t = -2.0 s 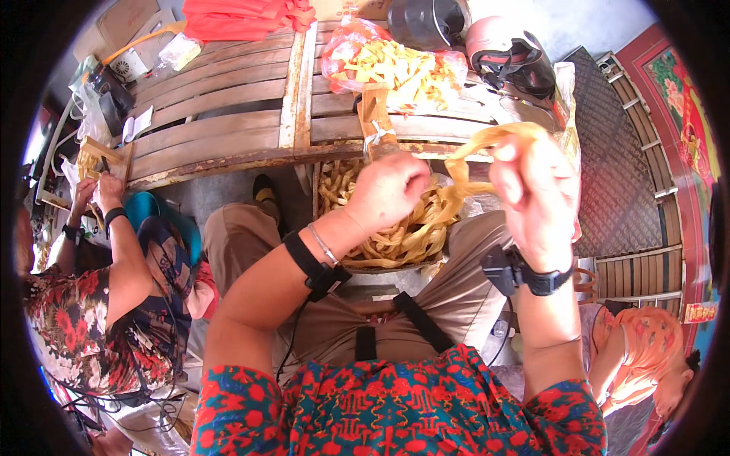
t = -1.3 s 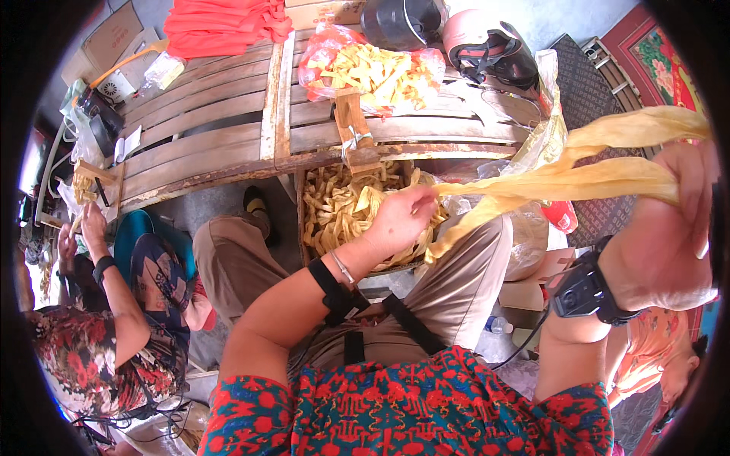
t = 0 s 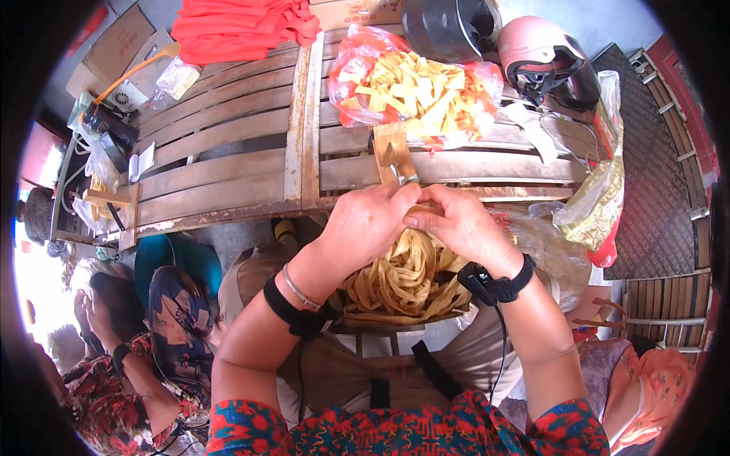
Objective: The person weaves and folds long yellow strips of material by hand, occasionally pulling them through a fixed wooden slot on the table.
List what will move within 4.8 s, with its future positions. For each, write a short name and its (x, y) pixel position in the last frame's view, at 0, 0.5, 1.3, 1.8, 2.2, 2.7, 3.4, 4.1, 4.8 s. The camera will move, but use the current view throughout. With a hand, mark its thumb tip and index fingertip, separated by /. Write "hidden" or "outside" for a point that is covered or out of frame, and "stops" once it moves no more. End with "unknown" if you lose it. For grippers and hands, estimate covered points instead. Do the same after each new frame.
long yellow strip: (420, 209) (415, 216) (389, 221) (402, 240) (373, 215) (394, 188) (393, 253) (389, 238) (387, 230)
left hand: (408, 217)/(414, 195) (415, 222)/(424, 236) (402, 229)/(406, 211) (389, 230)/(391, 232) (391, 228)/(390, 224) (375, 188)/(375, 187) (411, 278)/(424, 264) (379, 249)/(389, 238) (385, 233)/(380, 222)
right hand: (406, 216)/(409, 201) (411, 238)/(426, 239) (412, 216)/(414, 220) (404, 234)/(404, 270) (406, 225)/(405, 258) (413, 182)/(427, 180) (410, 219)/(411, 223) (390, 246)/(397, 243) (399, 227)/(402, 253)

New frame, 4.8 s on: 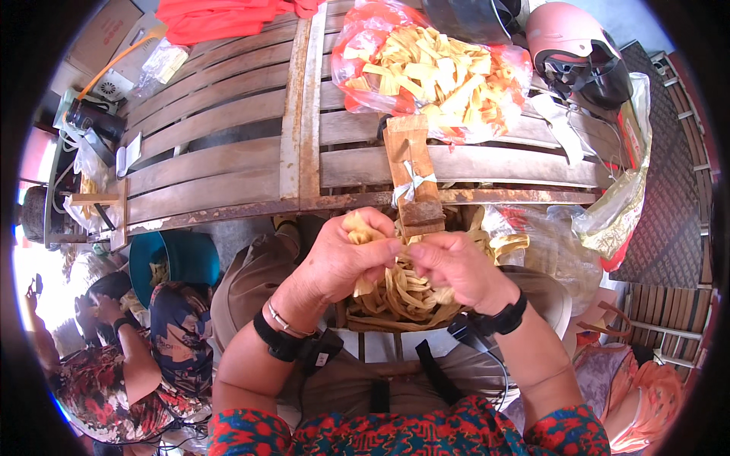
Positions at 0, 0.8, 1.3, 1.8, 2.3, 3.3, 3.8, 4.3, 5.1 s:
long yellow strip: (399, 245) (400, 295) (412, 265) (395, 257) (397, 245) (451, 315) (429, 224) (388, 226) (399, 196)
left hand: (398, 250)/(392, 235) (421, 262)/(423, 278) (409, 266)/(425, 251) (396, 258)/(401, 254) (399, 245)/(394, 238) (464, 323)/(460, 327) (416, 247)/(414, 233) (377, 214)/(384, 215) (389, 189)/(390, 183)
right hand: (413, 242)/(415, 270) (419, 252)/(409, 245) (408, 260)/(408, 264) (407, 252)/(408, 267) (411, 249)/(414, 267) (456, 237)/(459, 243) (456, 211)/(445, 217) (424, 236)/(418, 282) (436, 185)/(450, 187)

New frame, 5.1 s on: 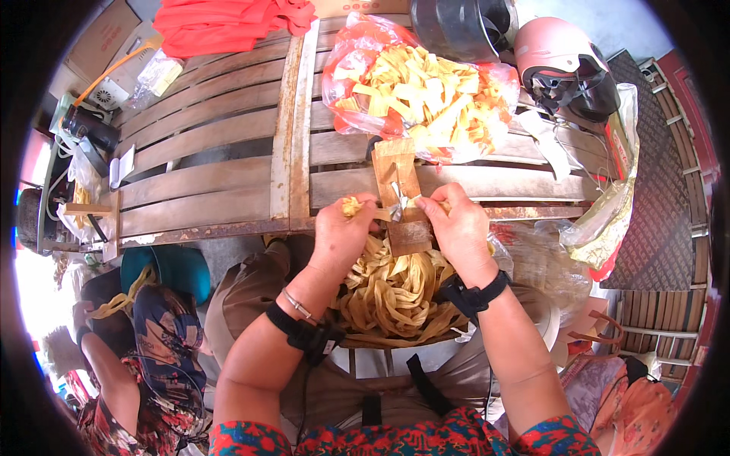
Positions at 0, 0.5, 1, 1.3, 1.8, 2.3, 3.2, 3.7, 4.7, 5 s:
long yellow strip: (386, 213) (392, 328) (359, 265) (364, 274) (371, 255) (376, 260) (413, 207) (382, 308) (359, 273) (361, 259)
left hand: (375, 207)/(376, 201) (404, 329)/(405, 327) (390, 267)/(380, 246) (375, 277)/(385, 261) (369, 259)/(370, 237) (393, 282)/(402, 251) (373, 203)/(365, 209) (407, 342)/(421, 319) (352, 245)/(361, 248) (386, 273)/(383, 253)
right hand: (421, 202)/(435, 204) (406, 282)/(410, 284) (385, 256)/(377, 255) (373, 278)/(383, 276) (406, 256)/(403, 292) (410, 259)/(405, 284) (421, 209)/(436, 212) (408, 264)/(414, 273) (398, 270)/(402, 310) (397, 258)/(392, 289)

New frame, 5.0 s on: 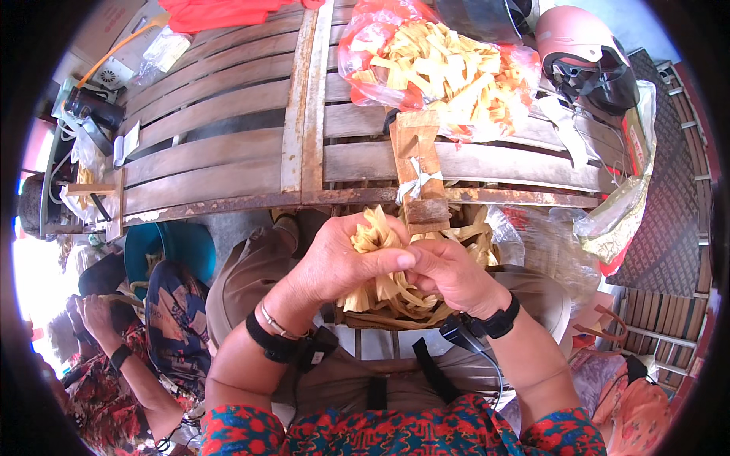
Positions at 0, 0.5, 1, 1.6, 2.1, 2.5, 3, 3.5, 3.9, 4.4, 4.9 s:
long yellow strip: (379, 237) (406, 187) (397, 288) (410, 285) (405, 245) (399, 247) (417, 188) (396, 303) (407, 264) (397, 247) (398, 231)
left hand: (406, 252)/(402, 232) (399, 188)/(391, 184) (410, 246)/(414, 250) (419, 291)/(425, 266) (400, 255)/(403, 245) (392, 231)/(390, 222) (396, 188)/(395, 186) (408, 257)/(415, 266) (407, 280)/(430, 251) (395, 253)/(402, 241) (387, 227)/(387, 217)
right hand: (416, 238)/(409, 270) (442, 180)/(460, 185) (397, 283)/(416, 281) (396, 282)/(396, 297) (400, 256)/(412, 263) (420, 238)/(414, 281) (440, 185)/(452, 185) (415, 252)/(408, 244) (408, 264)/(410, 276) (403, 252)/(410, 253) (430, 231)/(418, 276)

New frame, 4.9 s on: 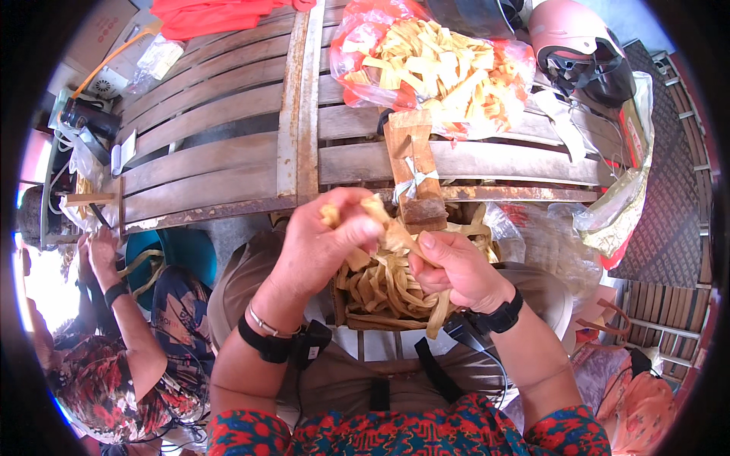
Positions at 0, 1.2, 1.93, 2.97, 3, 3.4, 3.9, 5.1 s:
long yellow strip: (394, 234) (414, 290) (401, 258) (428, 189) (425, 194) (401, 283) (398, 237) (406, 219)
left hand: (382, 230)/(382, 219) (442, 321)/(461, 300) (400, 256)/(404, 254) (393, 183)/(383, 187) (399, 194)/(391, 197) (434, 300)/(451, 287) (413, 249)/(411, 229) (392, 215)/(395, 206)
right hand: (426, 232)/(416, 277) (423, 243)/(422, 248) (411, 249)/(417, 260) (434, 196)/(448, 198) (429, 208)/(443, 208) (430, 237)/(428, 248) (420, 230)/(409, 229) (426, 217)/(425, 227)

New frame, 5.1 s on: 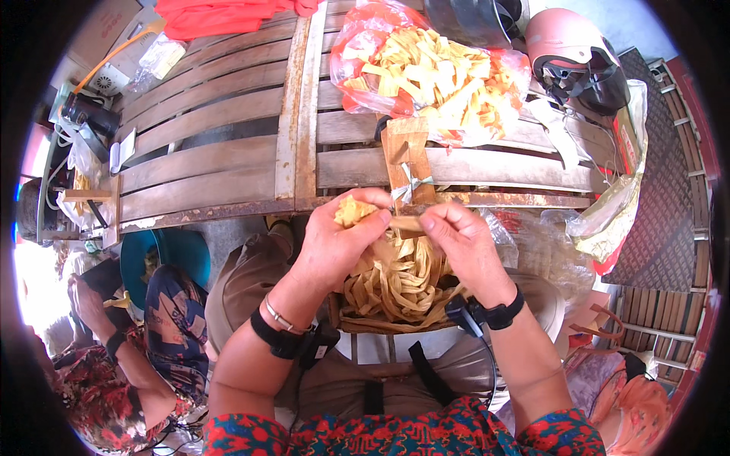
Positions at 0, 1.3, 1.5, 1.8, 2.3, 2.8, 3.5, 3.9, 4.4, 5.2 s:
long yellow strip: (401, 222) (423, 269) hidden hidden hidden hidden hidden hidden hidden hidden
long yellow strip: hidden hidden hidden (424, 256) (516, 239) (576, 228) (429, 213) (429, 322) (407, 270) (402, 231)
left hand: (388, 218)/(391, 209) (362, 235)/(362, 235) (371, 252)/(373, 249) (389, 265)/(387, 243) (430, 274)/(448, 246) (377, 247)/(386, 233) (410, 227)/(418, 208) (445, 342)/(449, 334) (426, 269)/(427, 247) (383, 228)/(385, 210)
right hand: (421, 220)/(419, 231) (424, 272)/(421, 267) (422, 247)/(423, 234) (435, 264)/(433, 250) (596, 255)/(591, 241) (664, 221)/(666, 203) (427, 218)/(428, 206) (417, 264)/(438, 268) (404, 268)/(399, 264) (432, 231)/(425, 281)

